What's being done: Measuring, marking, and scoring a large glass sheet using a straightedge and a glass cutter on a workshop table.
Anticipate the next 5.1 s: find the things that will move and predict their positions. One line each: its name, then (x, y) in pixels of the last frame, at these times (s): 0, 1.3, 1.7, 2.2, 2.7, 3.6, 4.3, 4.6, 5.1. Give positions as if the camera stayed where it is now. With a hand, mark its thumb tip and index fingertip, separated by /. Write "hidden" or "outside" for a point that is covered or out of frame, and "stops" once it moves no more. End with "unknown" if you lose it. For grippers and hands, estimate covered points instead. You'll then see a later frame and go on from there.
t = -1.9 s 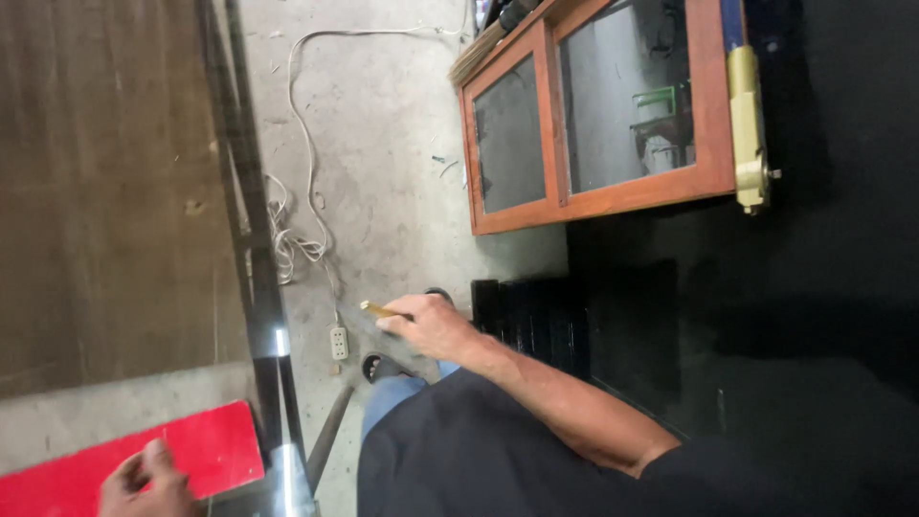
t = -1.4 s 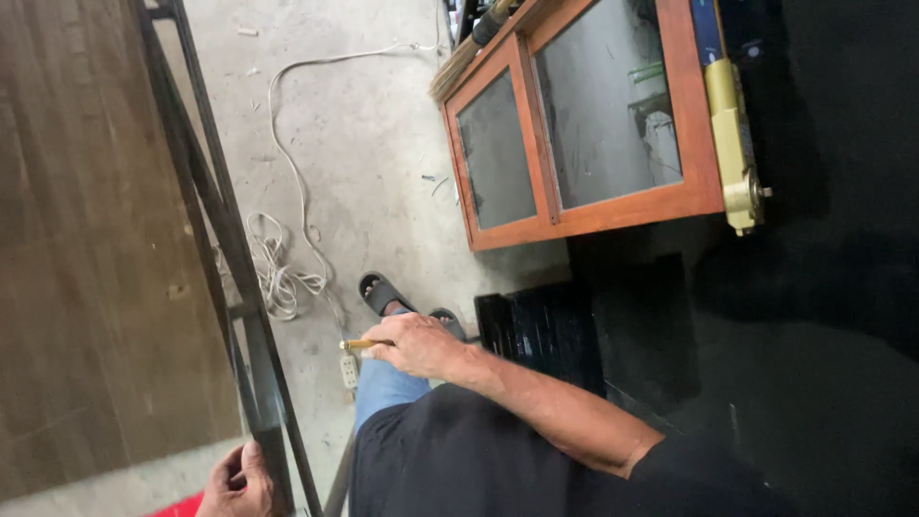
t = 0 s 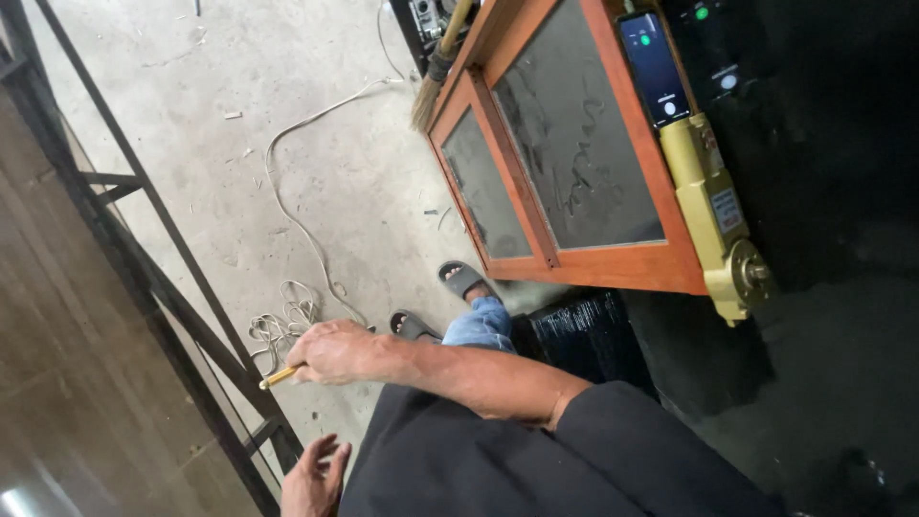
yellow-handled glass cutter: (280, 376) (312, 317) (329, 301) (342, 298) (343, 292) (313, 380) (324, 388) stops
left hand: (347, 446)/(337, 439) (331, 459)/(337, 437) (326, 438)/(333, 438) (375, 329)/(364, 306) (356, 311)/(369, 313) (321, 381)/(313, 408) (335, 389)/(336, 409) stops
right hand: (296, 380)/(301, 377) (324, 326)/(326, 323) (338, 307)/(331, 303) (355, 311)/(338, 305) (417, 294)/(409, 275) (695, 70)/(678, 22) (685, 42)/(653, 4) (684, 47)/(653, 7) (706, 70)/(683, 30)

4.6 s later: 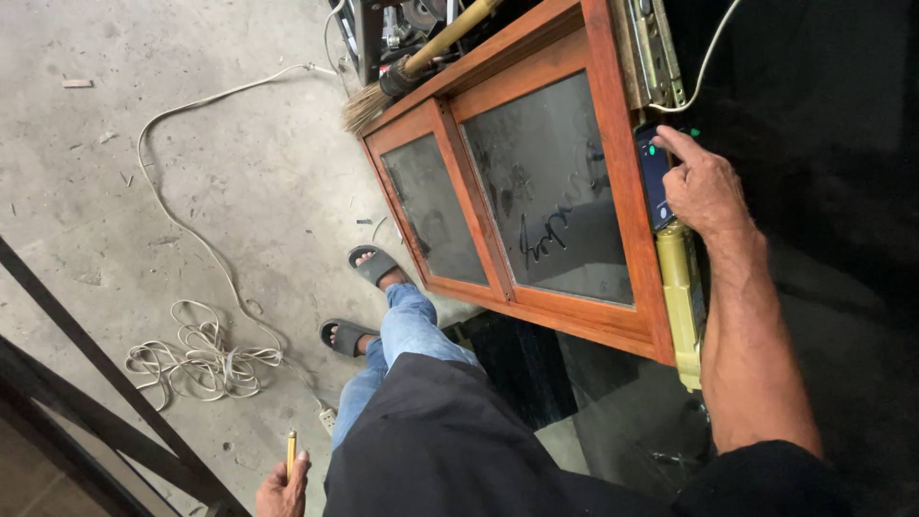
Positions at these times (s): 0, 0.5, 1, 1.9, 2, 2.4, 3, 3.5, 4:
right hand: (685, 175)/(659, 129) (701, 200)/(683, 157) (694, 194)/(674, 157) (690, 178)/(681, 132) (692, 176)/(687, 128) (684, 177)/(682, 130) (697, 243)/(701, 200) (471, 364)/(467, 356) (482, 368)/(476, 372)

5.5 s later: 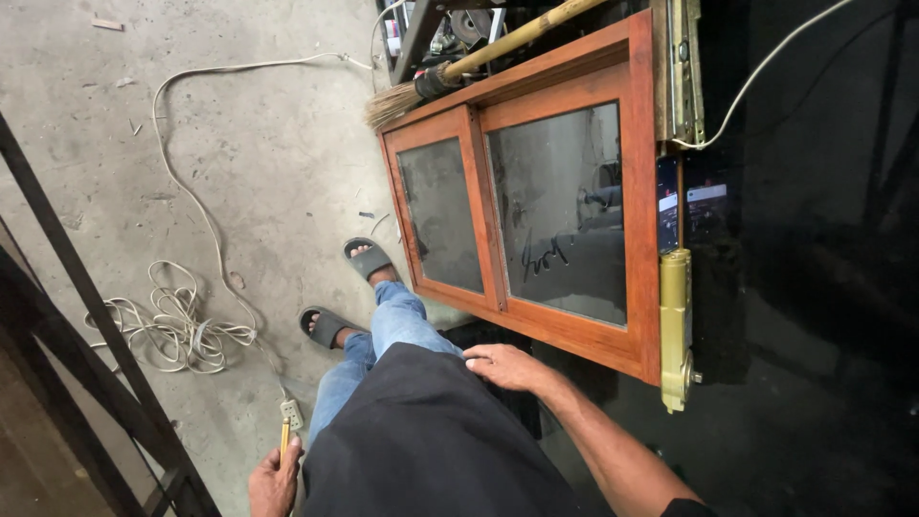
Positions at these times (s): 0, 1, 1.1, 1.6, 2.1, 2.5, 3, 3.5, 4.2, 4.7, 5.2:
yellow-handled glass cutter: (284, 439) (286, 387) (304, 373) (341, 393) (305, 446) (333, 410) (314, 439) outside (319, 497) (319, 498) hidden
left hand: (295, 441)/(302, 462) (303, 388)/(287, 422) (319, 377)/(306, 379) (341, 415)/(325, 368) (297, 489)/(309, 484) outside/(241, 506) outside outside (257, 514)/(262, 492) outside outside
right hand: (471, 363)/(462, 355) (421, 347)/(420, 344) (395, 345)/(386, 332) (329, 415)/(315, 407) (288, 484)/(283, 472) (327, 404)/(320, 405) (305, 438)/(302, 435) outside outside outside (295, 516)/(316, 508)

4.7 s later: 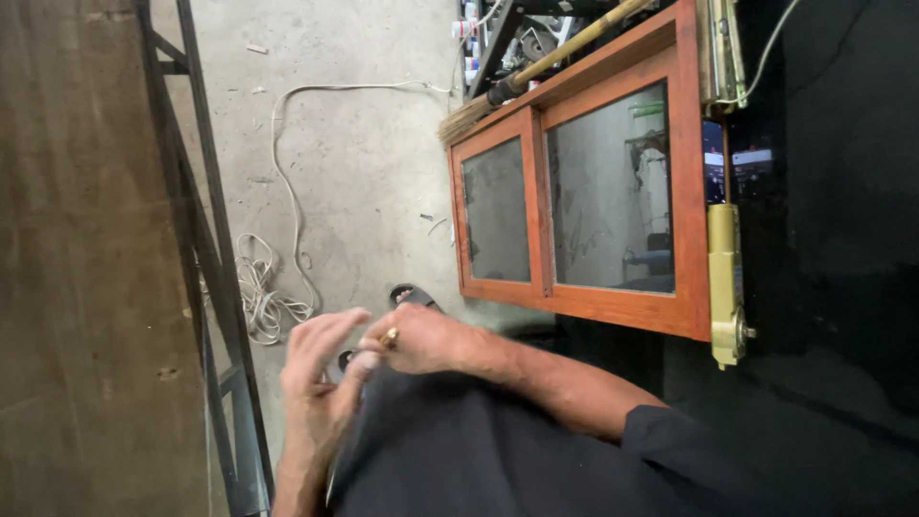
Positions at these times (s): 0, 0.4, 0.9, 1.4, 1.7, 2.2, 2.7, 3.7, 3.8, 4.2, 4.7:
yellow-handled glass cutter: (389, 339) hidden hidden hidden hidden (357, 268) (308, 283) (340, 293) (338, 293) (310, 306) (268, 340)
red straightedge board: outside outside outside outside outside outside outside (169, 499) (177, 489) (175, 470) outside
left hand: (376, 356)/(363, 316) (389, 337)/(397, 320) (409, 340)/(406, 321) (382, 337)/(375, 328) (431, 276)/(429, 268) (183, 507)/outside (215, 489)/outside (194, 466)/outside (185, 446)/outside (198, 408)/(121, 481) (245, 408)/(244, 399)
right hand: (378, 354)/(387, 360) (362, 365)/(379, 368) (379, 376)/(376, 375) (384, 276)/(371, 327) (439, 283)/(446, 310) (337, 292)/(349, 297) (287, 308)/(301, 309) (315, 316)/(329, 309) (312, 315)/(327, 309) (285, 321)/(298, 318) (254, 335)/(249, 357)

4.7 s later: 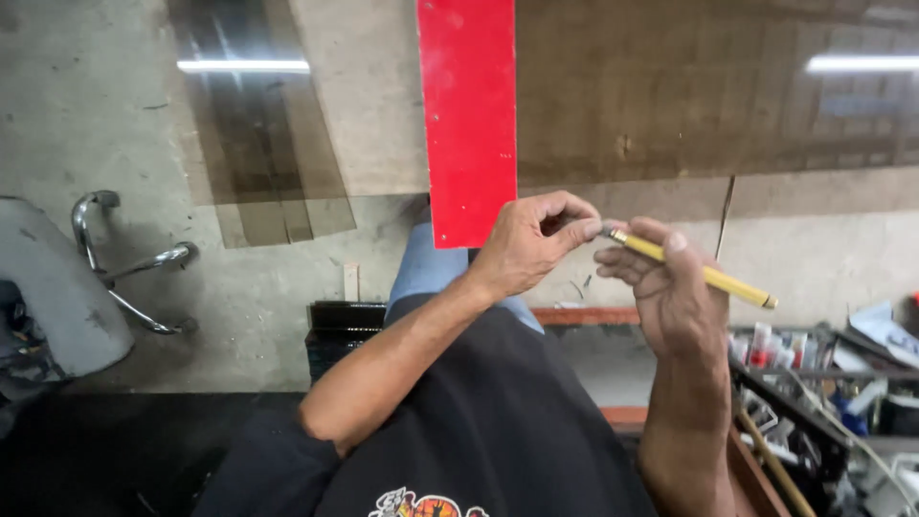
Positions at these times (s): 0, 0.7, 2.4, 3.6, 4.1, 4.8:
yellow-handled glass cutter: (689, 269) (639, 67) hidden (531, 321) (522, 249) (517, 227)
red straightedge board: (468, 101) (464, 42) outside hidden (470, 63) (471, 54)
left hand: (605, 226)/(602, 215) (491, 13)/outside (508, 43)/outside unknown
right hand: (681, 241)/(640, 219) (633, 29)/(595, 33) unknown

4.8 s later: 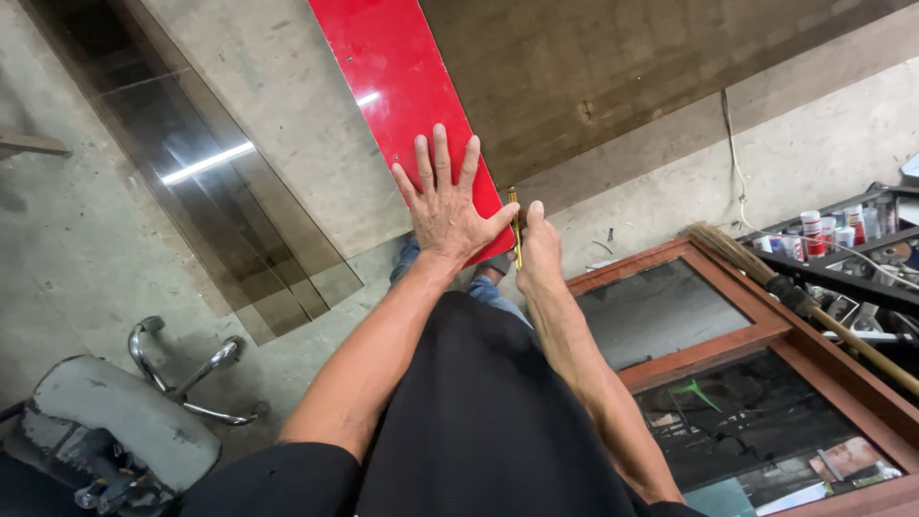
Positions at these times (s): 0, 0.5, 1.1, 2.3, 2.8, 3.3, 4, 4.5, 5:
yellow-handled glass cutter: (515, 230) (516, 239) (500, 308) (594, 319) (651, 344) (757, 239) (750, 228) (650, 147) outside
red straightedge board: (405, 98) (408, 100) (414, 124) (429, 98) (459, 78) (471, 71) (471, 71) (471, 71) (476, 32)
left hand: (519, 204)/(474, 137) (494, 207)/(446, 150) (425, 207)/(416, 219) (417, 154)/(426, 181) (485, 97)/(399, 18) (628, 215)/(638, 220) (624, 204)/(628, 195) (558, 123)/(563, 115) (490, 37)/outside
right hand: (537, 200)/(516, 217) (526, 209)/(505, 223) (483, 285)/(492, 289) (577, 294)/(572, 298) (639, 316)/(630, 318) (806, 218)/(775, 212) (711, 214)/(677, 200) (628, 118)/(587, 117) outside

